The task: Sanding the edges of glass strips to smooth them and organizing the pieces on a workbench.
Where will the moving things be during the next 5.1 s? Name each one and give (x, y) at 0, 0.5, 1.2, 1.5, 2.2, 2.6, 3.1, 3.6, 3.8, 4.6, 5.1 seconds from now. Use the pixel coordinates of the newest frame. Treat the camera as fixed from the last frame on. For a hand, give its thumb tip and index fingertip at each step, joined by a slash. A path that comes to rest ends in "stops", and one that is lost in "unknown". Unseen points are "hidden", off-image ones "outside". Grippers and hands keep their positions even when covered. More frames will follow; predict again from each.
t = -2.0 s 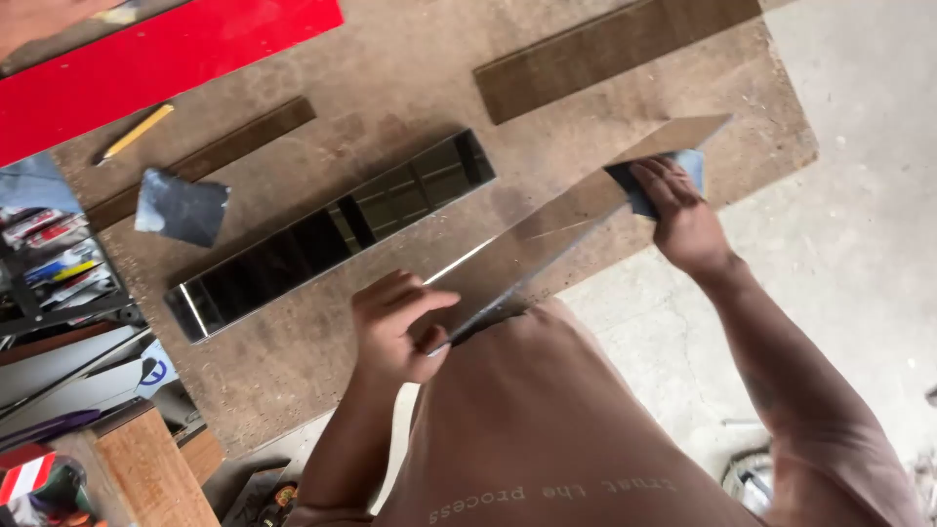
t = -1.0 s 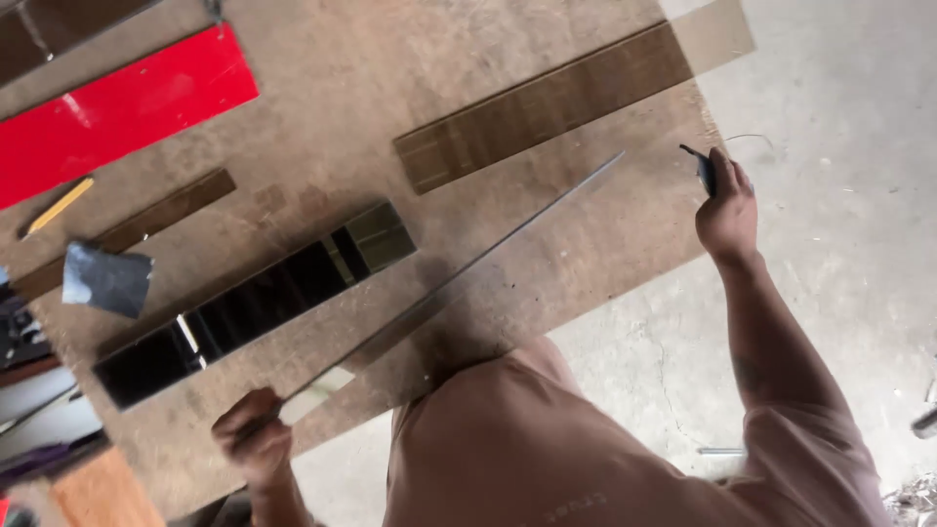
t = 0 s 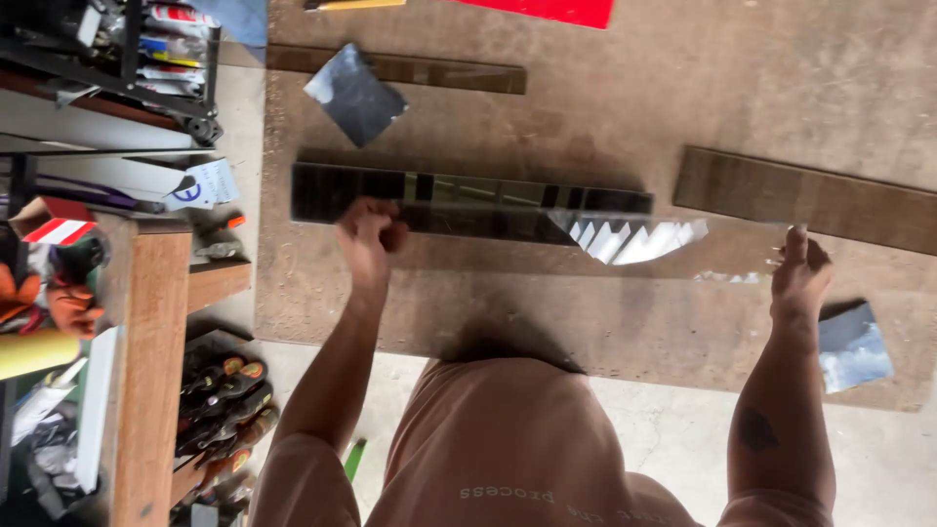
tinted glass strip: (593, 242) (474, 202) (472, 208) (474, 207) (462, 210) stops
tinted glass strip: (820, 201) (820, 201) (820, 201) (820, 201) (820, 201) (820, 201) (820, 201) (864, 218) (906, 232) (809, 310) (645, 304)
left hand: (386, 221)/(399, 216) (303, 155)/(310, 180) (389, 239)/(403, 177) (373, 235)/(402, 183) (284, 172)/(279, 175) (384, 162)/(373, 143) (779, 189)/(771, 176) (708, 171)/(670, 154) (698, 172)/(669, 163) (590, 321)/(600, 324) (478, 346)/(505, 349)
right hand: (797, 226)/(778, 251) (670, 185)/(665, 220) (586, 264)/(592, 178) (596, 253)/(575, 182) (641, 206)/(661, 213) (699, 236)/(724, 221) outside outside outside outside (926, 235)/(861, 253)

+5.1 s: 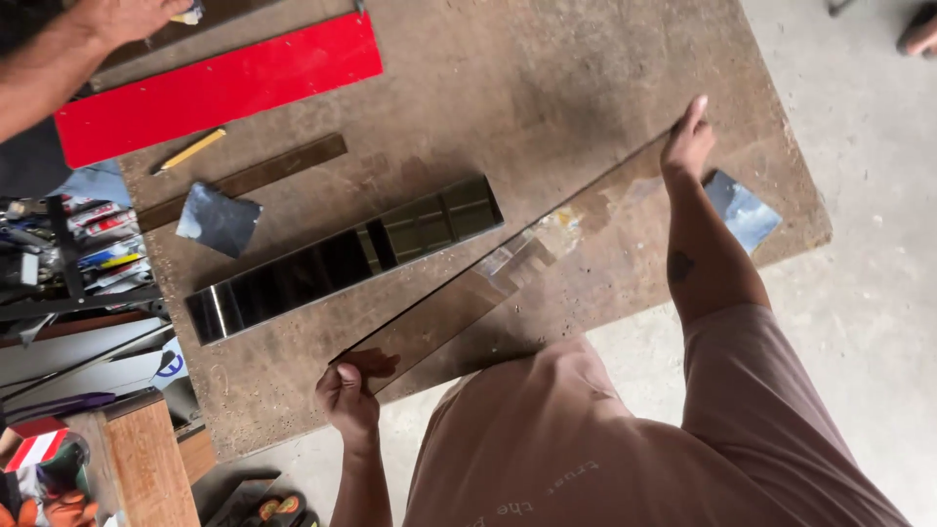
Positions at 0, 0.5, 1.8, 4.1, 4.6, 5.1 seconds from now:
tinted glass strip: (512, 263) (519, 254) (481, 297) (512, 261) (494, 272) (498, 259)
blue-gray sandpaper sheet: (741, 212) (722, 240) (349, 381) (700, 162) (676, 178) (669, 181)
left hand: (343, 362)/(382, 356) (351, 338)/(390, 333) (376, 341)/(381, 361) (360, 355)/(367, 373) (350, 362)/(345, 344) (343, 348)/(342, 329)
right hand: (705, 95)/(680, 134) (686, 246)/(730, 193) (379, 375)/(323, 354) (665, 170)/(649, 147) (670, 205)/(646, 167) (663, 208)/(645, 167)

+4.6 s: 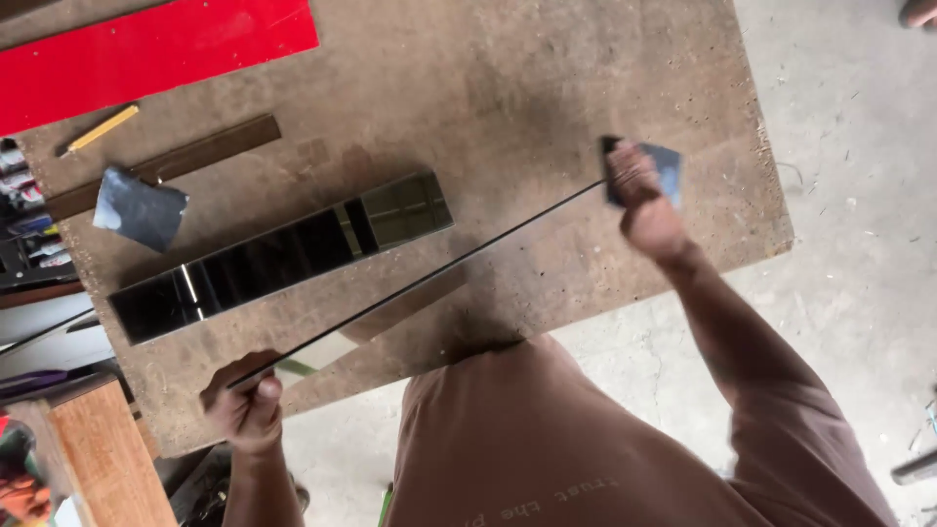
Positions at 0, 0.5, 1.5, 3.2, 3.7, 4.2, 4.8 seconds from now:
tinted glass strip: (439, 272) (445, 256) (461, 280) (465, 292) (458, 302) (467, 292) (451, 301)
blue-gray sandpaper sheet: (641, 173) (634, 174) (473, 292) (586, 244) (601, 241) (743, 178) (669, 202)
left hand: (270, 383)/(266, 361) (262, 366)/(266, 341) (288, 393)/(260, 323) (302, 401)/(303, 393) (297, 400)/(303, 374) (297, 401)/(298, 376) (280, 398)/(289, 369)
right hand: (635, 198)/(611, 156) (628, 200)/(611, 156) (470, 321)/(421, 285) (585, 264)/(582, 242) (619, 254)/(610, 227) (746, 228)/(717, 159) (686, 216)/(670, 174)

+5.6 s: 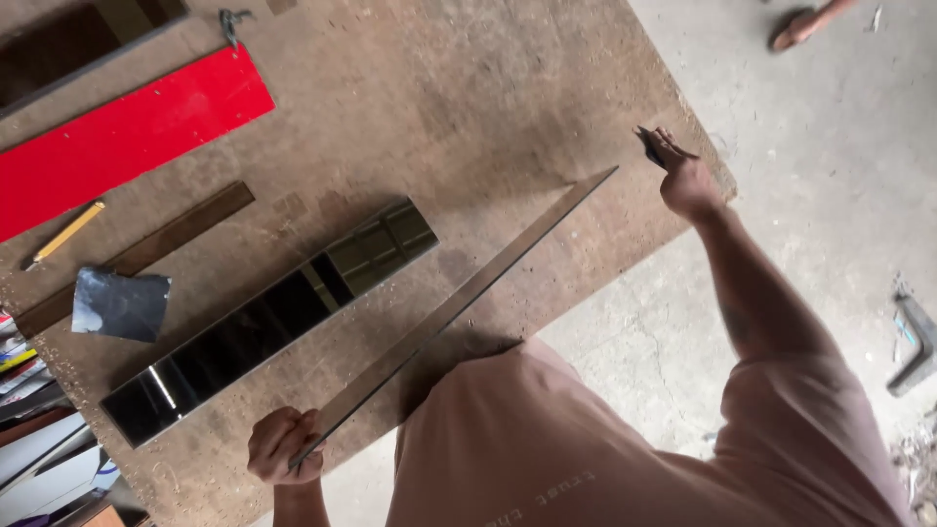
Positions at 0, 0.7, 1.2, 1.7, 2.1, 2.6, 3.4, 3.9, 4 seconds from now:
tinted glass strip: (454, 307) (432, 312) (463, 287) (432, 292) (434, 290) (438, 288) (421, 274) (430, 242) (430, 250)
blue-gray sandpaper sheet: (656, 148) (588, 193) (375, 393) (535, 323) (460, 337) (466, 333) (545, 298) (341, 348) (307, 409)
left hand: (317, 441)/(316, 422) (308, 429)/(308, 415) (305, 433)/(239, 385) (272, 395)/(297, 404) (273, 396)/(302, 407) (283, 463)/(225, 439) (323, 414)/(320, 389) (327, 408)/(322, 387) (332, 397)/(332, 390)
right hand: (679, 179)/(640, 134) (572, 204)/(557, 185) (354, 419)/(309, 412) (553, 306)/(531, 276) (473, 330)/(457, 316) (474, 317)/(460, 313) (562, 289)/(545, 262) (341, 386)/(279, 379) (312, 417)/(256, 412)

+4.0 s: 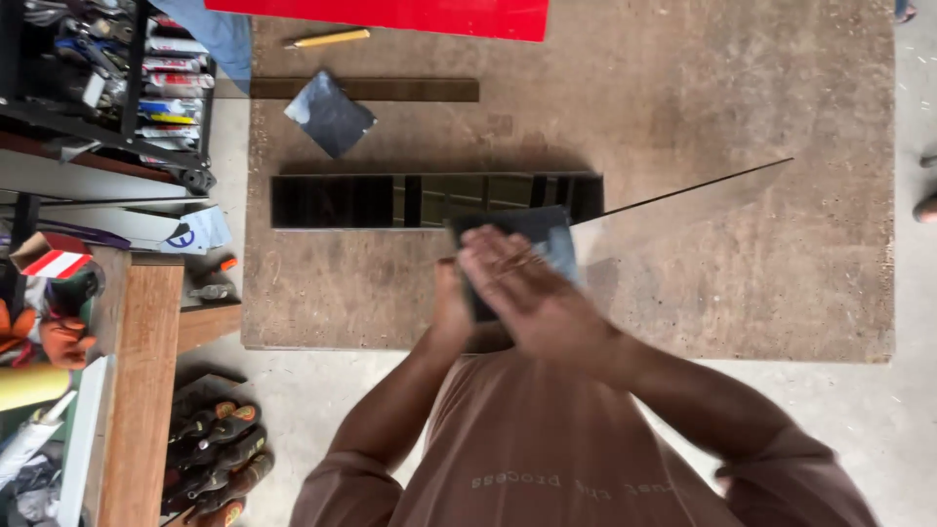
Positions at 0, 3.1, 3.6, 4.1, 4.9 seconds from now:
tinted glass strip: (615, 222) (590, 236) (588, 244) (604, 257) (608, 268)
blue-gray sandpaper sheet: (515, 263) (784, 170) (801, 184) (800, 196) (781, 231)
left hand: (492, 279)/(502, 273) (471, 275)/(478, 279) (464, 301)/(465, 282) (501, 293)/(506, 277) (501, 304)/(507, 296)
right hand: (511, 274)/(478, 240) (817, 171)/(810, 132) (797, 183)/(777, 162) (796, 204)/(772, 176) (776, 233)/(759, 207)

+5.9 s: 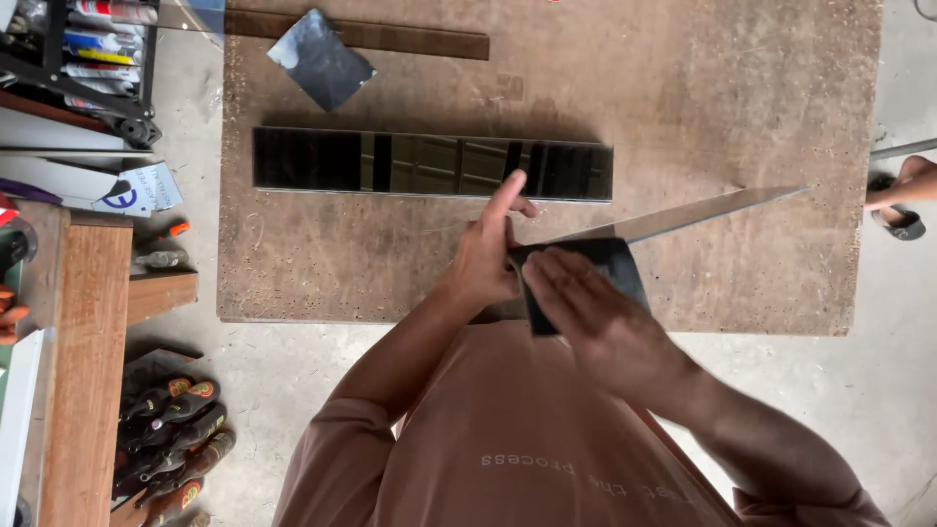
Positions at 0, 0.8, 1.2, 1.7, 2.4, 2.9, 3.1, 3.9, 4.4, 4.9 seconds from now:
tinted glass strip: (651, 224) (631, 222) (586, 207) (574, 214) (455, 181) (432, 177) (440, 194) stops
blue-gray sandpaper sheet: (580, 285) (741, 211) (841, 201) (802, 205) stops
left hand: (519, 261)/(511, 170) (534, 245)/(529, 187) (505, 250)/(494, 241) (481, 224)/(472, 239) (259, 116)/(265, 131) (260, 117)/(229, 107) (307, 142)/(280, 86) (486, 117)/(489, 80) outside outside
right hand: (579, 290)/(535, 258) (748, 220)/(730, 188) (838, 208)/(833, 171) (741, 159)/(747, 150) (621, 168)/(621, 176) (613, 149)/(616, 167) (585, 173)/(616, 130) (669, 115)/(696, 53) outside outside

